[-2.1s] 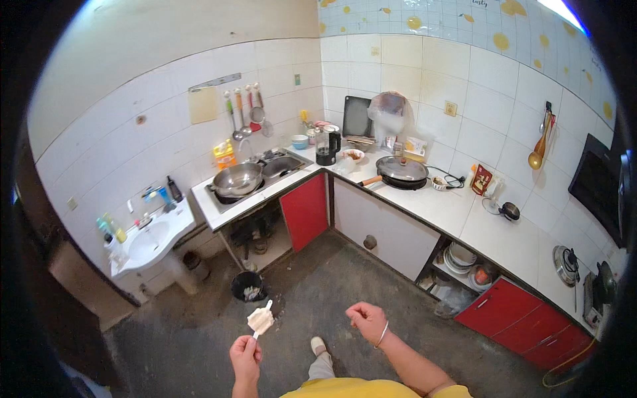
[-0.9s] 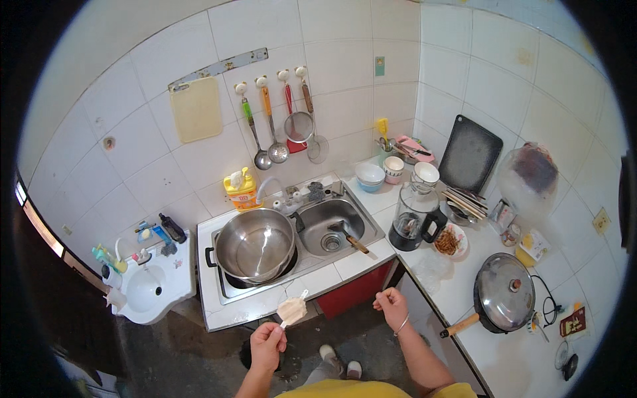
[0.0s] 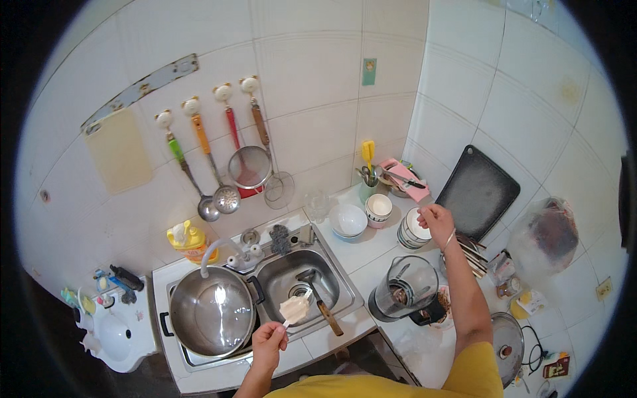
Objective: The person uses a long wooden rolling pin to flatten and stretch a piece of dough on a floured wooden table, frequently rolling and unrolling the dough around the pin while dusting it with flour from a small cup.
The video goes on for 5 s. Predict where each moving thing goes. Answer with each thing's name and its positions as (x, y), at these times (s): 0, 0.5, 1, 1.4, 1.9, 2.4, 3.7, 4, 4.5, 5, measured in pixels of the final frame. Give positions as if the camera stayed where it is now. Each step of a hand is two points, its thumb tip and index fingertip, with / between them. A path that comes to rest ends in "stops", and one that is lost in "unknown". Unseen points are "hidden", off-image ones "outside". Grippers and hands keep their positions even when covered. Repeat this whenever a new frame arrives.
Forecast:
cream popsicle on a stick: (295, 309) (316, 283) (305, 291) (300, 308) (225, 378) outside outside hidden hidden hidden
small white bowl: (378, 206) (378, 206) (375, 210) (360, 205) (248, 289) (203, 390) outside outside hidden hidden
left hand: (280, 327)/(283, 329) (303, 298)/(304, 302) (296, 308)/(299, 312) (292, 328)/(294, 330) (227, 397)/(232, 397) outside outside unknown
right hand: (421, 210)/(418, 214) (384, 207)/(388, 206) (388, 212)/(388, 209) (376, 198)/(374, 191) (274, 266)/(266, 255) (227, 376)/(227, 376) (171, 395)/outside outside unknown

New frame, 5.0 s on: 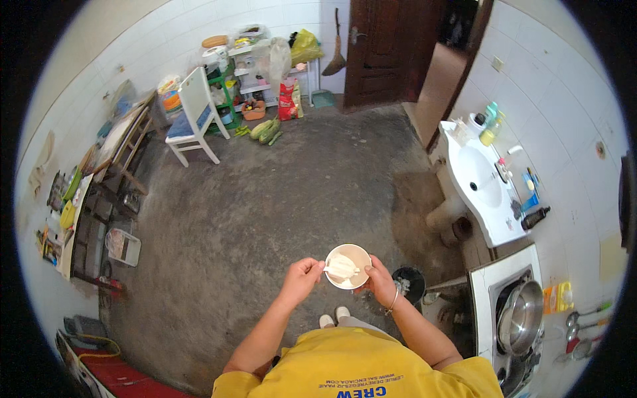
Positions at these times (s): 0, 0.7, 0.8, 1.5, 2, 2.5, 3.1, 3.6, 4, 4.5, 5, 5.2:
cream popsicle on a stick: (341, 266) (261, 237) (243, 230) (164, 198) (130, 188) (116, 178) (81, 178) (76, 197) (79, 203) (73, 184) stops
small white bowl: (348, 267) (267, 237) (248, 230) (167, 195) (132, 186) (117, 176) (80, 177) (76, 197) (79, 203) (74, 184) stops
long wooden rolling pin: hidden hidden hidden (101, 168) (101, 168) (101, 168) (101, 168) (101, 168) (105, 175) (104, 169) (116, 155) (123, 146)
left hand: (322, 263)/(323, 272) (236, 260)/(244, 272) (221, 251)/(231, 258) (153, 200)/(159, 201) (125, 188)/(129, 189) (111, 177)/(113, 180) (79, 176)/(81, 177) (76, 194)/(78, 195) (78, 199)/(80, 201) (73, 182)/(72, 184) (112, 163)/(115, 168) (116, 159)/(119, 160)
right hand: (366, 266)/(359, 256) (276, 228)/(270, 228) (255, 223)/(251, 223) (167, 183)/(168, 188) (131, 173)/(132, 179) (128, 164)/(131, 168) (127, 158)/(129, 161) (119, 162)/(121, 164) (121, 172)/(125, 171) (118, 167)/(122, 166) (146, 129)/(150, 130) (157, 112)/(160, 112)

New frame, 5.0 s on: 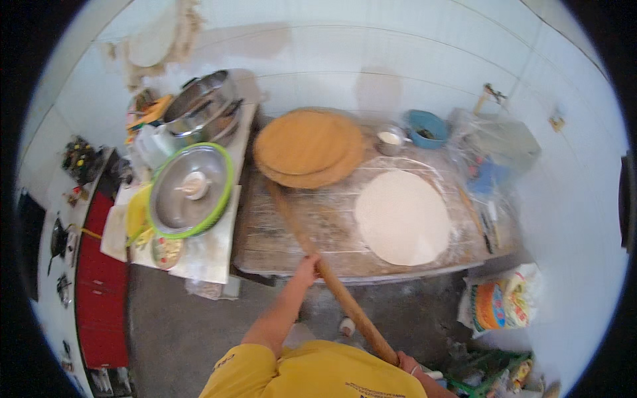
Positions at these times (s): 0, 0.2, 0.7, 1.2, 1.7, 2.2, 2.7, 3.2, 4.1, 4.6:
long wooden rolling pin: (328, 277) (355, 291) (398, 260) (389, 231) (387, 236) (383, 232) stops
left hand: (316, 253)/(316, 255) (332, 255)/(334, 261) (350, 234)/(353, 240) (324, 223)/(328, 230) (344, 234)/(334, 231) (407, 242)/(398, 229) (418, 242)/(406, 234) (416, 236)/(403, 232) (286, 195)/(279, 203) (284, 185)/(294, 188)
right hand: (385, 366)/(395, 356) (426, 380)/(436, 370) (453, 284)/(456, 276) (430, 235)/(428, 230) (482, 195)/(481, 195) (549, 125)/(557, 126) (545, 120)/(550, 120) (550, 125)/(557, 127) (369, 177)/(367, 183) (357, 167)/(348, 170)

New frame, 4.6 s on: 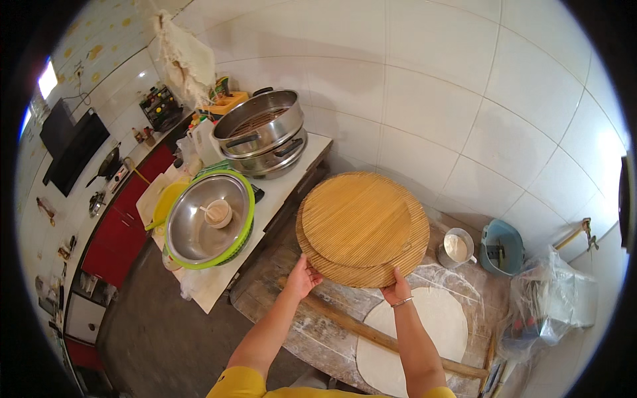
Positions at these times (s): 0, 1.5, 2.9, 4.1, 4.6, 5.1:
stack of round bamboo trays: (362, 228) (207, 246) (267, 114) stops
large white basin: hidden (355, 221) (355, 221) (299, 347) (177, 338) (118, 270)
left hand: (305, 253)/(317, 258) (165, 313)/(167, 301) (246, 164)/(256, 170) (254, 365)/(261, 358) (170, 378)/(178, 371) (121, 312)/(123, 307)
right hand: (398, 265)/(388, 261) (266, 305)/(263, 293) (399, 260)/(396, 265) outside/(337, 386) (222, 380)/(228, 367) (154, 294)/(156, 291)

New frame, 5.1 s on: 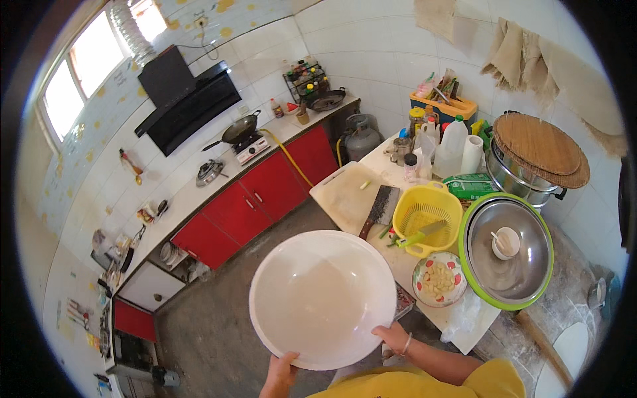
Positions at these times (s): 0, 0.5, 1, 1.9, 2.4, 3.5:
large white basin: (322, 299) (307, 196) (341, 177) (353, 177) stops
left hand: (296, 351)/(289, 339) (278, 237)/(279, 234) (306, 201)/(310, 201) (362, 265)/(367, 272) outside unknown
right hand: (372, 330)/(368, 324) (340, 233)/(339, 234) (353, 215)/(354, 218) (384, 322)/(385, 318) outside unknown

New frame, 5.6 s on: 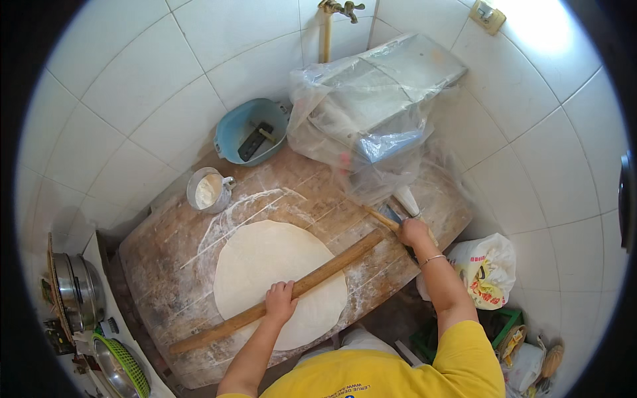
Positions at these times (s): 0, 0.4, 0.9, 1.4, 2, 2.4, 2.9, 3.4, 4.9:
long wooden rolling pin: (284, 295) (273, 289) (270, 292) (267, 299) (265, 303) (264, 304) (258, 306) (261, 304) (269, 291)
small rolling pin and knife: (391, 221) (395, 231) (412, 243) (258, 141) (261, 134) (268, 129) stops
metal cup of flour: (209, 191) (209, 191) (209, 191) (209, 191) (209, 191) (209, 191) (215, 189) (278, 187) (408, 214)
left hand: (297, 300)/(292, 283) (290, 288)/(284, 272) (285, 292)/(270, 277) (284, 302)/(267, 289) (283, 304)/(268, 293) (282, 304)/(268, 293) (283, 303)/(269, 292) (278, 313)/(264, 301) (262, 322)/(244, 315)
right hand: (402, 234)/(405, 230) (407, 255)/(415, 247) (420, 270)/(422, 257) (280, 148)/(282, 142) (255, 146)/(257, 138) (263, 153)/(269, 154) (229, 189)/(242, 191) (300, 190)/(308, 203) (426, 241)/(426, 240)

